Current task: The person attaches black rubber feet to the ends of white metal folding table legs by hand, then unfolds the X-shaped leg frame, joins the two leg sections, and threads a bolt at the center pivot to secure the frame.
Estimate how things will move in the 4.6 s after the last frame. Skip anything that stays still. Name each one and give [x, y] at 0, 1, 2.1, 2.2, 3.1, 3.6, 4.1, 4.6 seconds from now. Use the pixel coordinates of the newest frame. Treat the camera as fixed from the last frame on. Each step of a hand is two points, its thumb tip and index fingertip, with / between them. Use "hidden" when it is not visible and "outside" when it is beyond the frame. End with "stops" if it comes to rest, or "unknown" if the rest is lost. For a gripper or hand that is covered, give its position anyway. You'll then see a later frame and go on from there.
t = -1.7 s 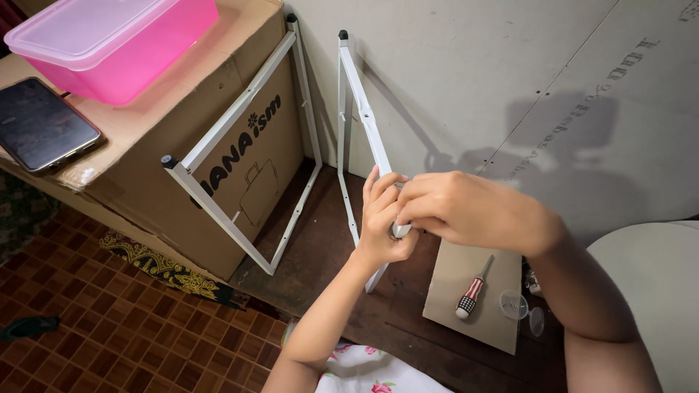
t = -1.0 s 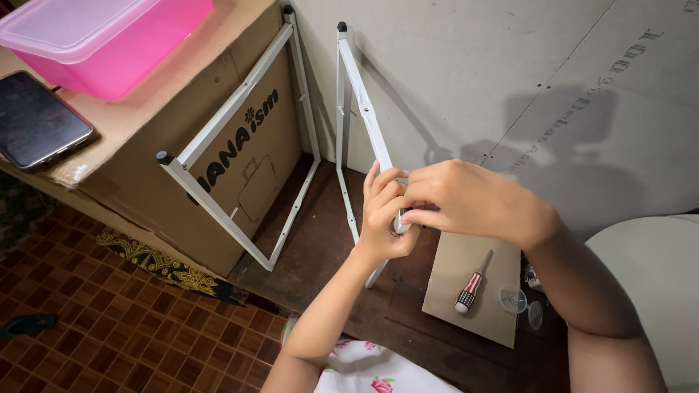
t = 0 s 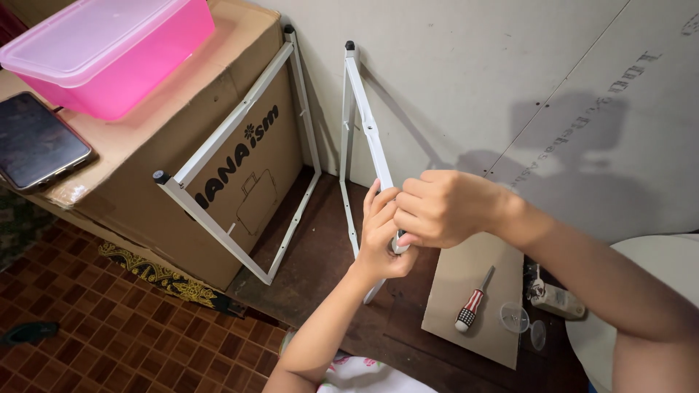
white metal leg frame: [369, 128] [367, 127] [376, 148] [389, 141] [430, 167] [466, 180] [503, 188] [500, 169]
white metal leg frame: [246, 104] [246, 104] [246, 104] [246, 104] [246, 104] [253, 104] [299, 107] [361, 135]
black rubber foot: [401, 235] hidden [423, 267] [438, 268] [537, 306] [576, 310] [596, 306] [622, 300]
left hand: [409, 240]/[417, 217] [411, 236]/[413, 220] [429, 267]/[429, 262] [437, 294]/[444, 268] [247, 274]/[210, 258] [235, 225]/[243, 220] [239, 246]/[258, 243] [268, 256]/[286, 252]
right hand: [399, 240]/[426, 216] [387, 229]/[416, 230] [447, 294]/[447, 263] [430, 305]/[441, 264] [492, 315]/[502, 287] [536, 327]/[537, 300] [559, 343]/[572, 312] [571, 319]/[580, 284]

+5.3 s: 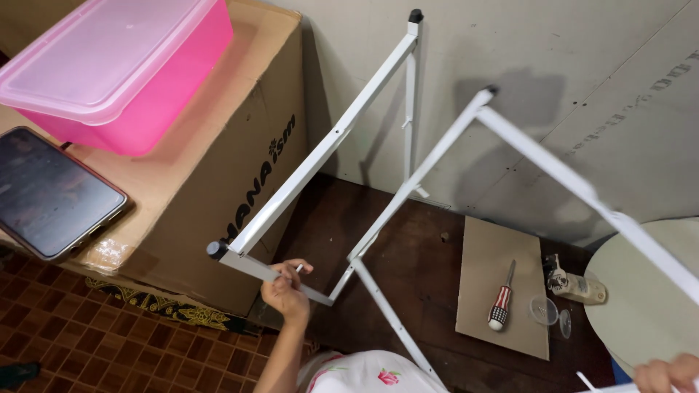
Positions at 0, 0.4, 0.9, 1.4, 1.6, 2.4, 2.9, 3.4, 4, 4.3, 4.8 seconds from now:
white metal leg frame: [609, 213] [693, 154] outside outside [674, 206] [446, 167] [421, 169] [428, 173] [437, 171] [437, 182] [433, 215]
white metal leg frame: [339, 131] [328, 137] [396, 148] [451, 150] [459, 154] [419, 152] [406, 169] [415, 183] [429, 179] [428, 193] [421, 215]
black rubber foot: hidden hidden hidden hidden hidden [586, 328] [535, 318] [528, 321] [543, 325] [546, 347] outside
left hand: [278, 284]/[290, 275] [254, 303]/[271, 293] [288, 278]/[310, 282] [319, 255]/[338, 265] [322, 257]/[339, 266] [307, 276]/[323, 270] [312, 290]/[322, 284] [316, 286]/[323, 283] [373, 276]/[375, 258] [373, 266]/[379, 253] [371, 261]/[373, 247]
right hand: outside outside outside outside outside [537, 332]/[525, 314] [492, 320]/[487, 308] [484, 324]/[486, 300] [483, 324]/[483, 305] [492, 348]/[476, 319] [390, 284]/[391, 266]

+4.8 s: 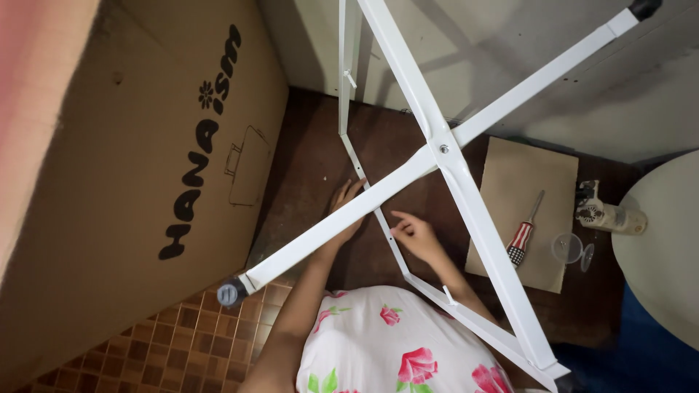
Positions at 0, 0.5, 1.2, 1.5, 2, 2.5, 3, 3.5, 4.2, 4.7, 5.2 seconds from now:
white metal leg frame: [443, 150] [460, 166] [446, 163] [444, 173] [443, 189] [437, 192] [443, 185] [449, 186] [428, 181] [420, 175] [420, 172]
white metal leg frame: [428, 158] [442, 171] [429, 169] [426, 178] [425, 197] [416, 189] [418, 180] [423, 179] [408, 178] [405, 186] [406, 189]
right hand: [388, 230]/[390, 209] [383, 234]/[385, 212] [385, 230]/[387, 200] [385, 228]/[390, 201] [386, 220]/[389, 192] [387, 224]/[388, 196] [387, 230]/[387, 204] [388, 228]/[389, 210] [434, 164]/[484, 143] [432, 188]/[438, 128] [424, 176]/[441, 135]

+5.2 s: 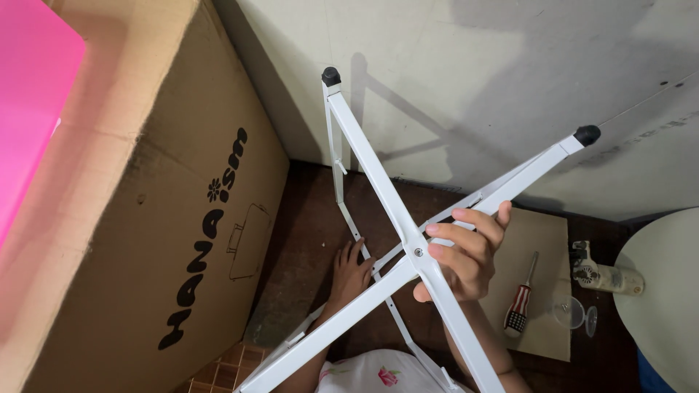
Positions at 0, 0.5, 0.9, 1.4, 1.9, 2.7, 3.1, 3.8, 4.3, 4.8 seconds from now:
white metal leg frame: [418, 252] [424, 258] [421, 253] [422, 249] [420, 255] [418, 268] [412, 282] [417, 292] [429, 288] [442, 241]
white metal leg frame: [405, 270] [410, 273] [408, 269] [407, 264] [405, 268] [402, 279] [395, 292] [401, 305] [411, 303] [426, 251]
left hand: [369, 270]/[373, 261] [395, 264]/[378, 228] [426, 281]/[410, 250] [428, 273]/[411, 246] [425, 278]/[406, 249] [419, 292]/[399, 266] [416, 303]/[395, 278] [422, 318]/[388, 284] [441, 315]/[406, 275] [375, 291]/[372, 266]
right hand: [417, 296]/[433, 247] [427, 299]/[437, 250] [429, 295]/[439, 259] [429, 292]/[436, 255] [425, 303]/[432, 267] [426, 313]/[434, 278] [417, 332]/[426, 293] [417, 342]/[429, 302] [432, 346]/[443, 294] [436, 342]/[449, 289]

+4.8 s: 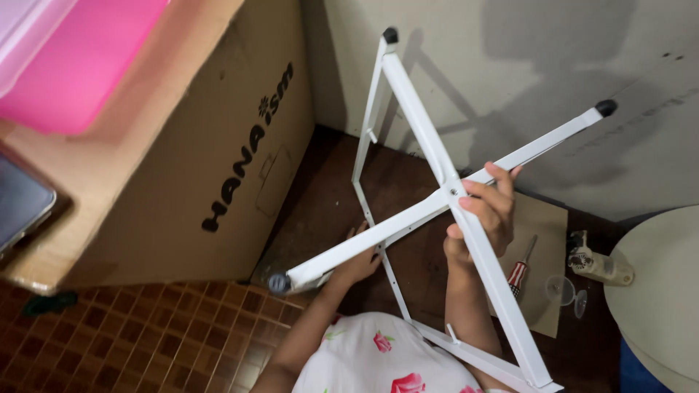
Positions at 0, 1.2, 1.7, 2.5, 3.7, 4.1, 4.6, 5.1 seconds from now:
white metal leg frame: [453, 192] [452, 192] [455, 198] [450, 201] stops
white metal leg frame: [438, 201] [434, 191] [437, 200] [434, 212] [430, 217] [434, 210] [433, 215] [431, 205]
left hand: [380, 253]/[381, 229] [383, 254]/[388, 242] [381, 254]/[387, 240] [385, 250]/[385, 235] [386, 252]/[387, 239] [385, 250]/[386, 238] [418, 219]/[395, 186] [435, 217]/[441, 186]
right hand: [451, 229]/[464, 198] [454, 230]/[462, 199] [459, 236]/[466, 202] [456, 237]/[462, 203] [435, 192]/[457, 208] [436, 189]/[459, 202] [441, 204]/[457, 212] [439, 231]/[455, 210]

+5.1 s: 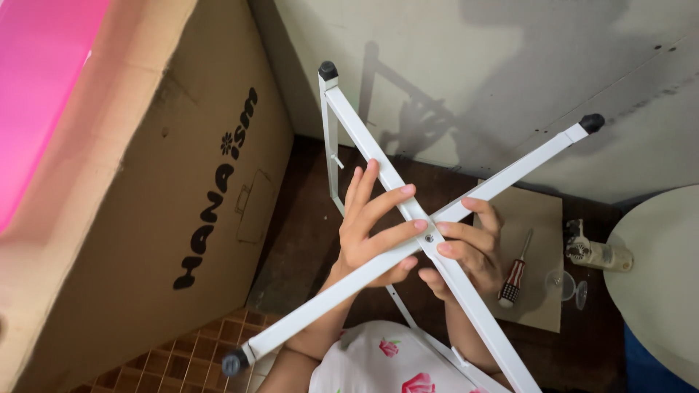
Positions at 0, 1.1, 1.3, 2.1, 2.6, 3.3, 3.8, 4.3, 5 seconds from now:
white metal leg frame: [429, 238] [426, 247] [426, 250] [426, 252] [420, 244] [412, 246] [414, 244] [426, 249] [424, 249]
white metal leg frame: [413, 242] [410, 257] [410, 260] [408, 259] [405, 255] [397, 259] [397, 259] [410, 261] [409, 261]
left hand: [418, 258]/[422, 220] [425, 281]/[403, 245] [420, 277]/[399, 248] [414, 279]/[398, 243] [416, 265]/[407, 231] [411, 282]/[396, 233] [416, 278]/[397, 229] [424, 277]/[412, 233] [421, 280]/[409, 232]
right hand: [424, 271]/[440, 245] [428, 279]/[437, 257] [429, 286]/[436, 262] [427, 282]/[435, 266] [422, 278]/[437, 251] [542, 302]/[548, 295] [546, 293]/[552, 293] [558, 295]/[569, 297] [456, 255]/[447, 247]

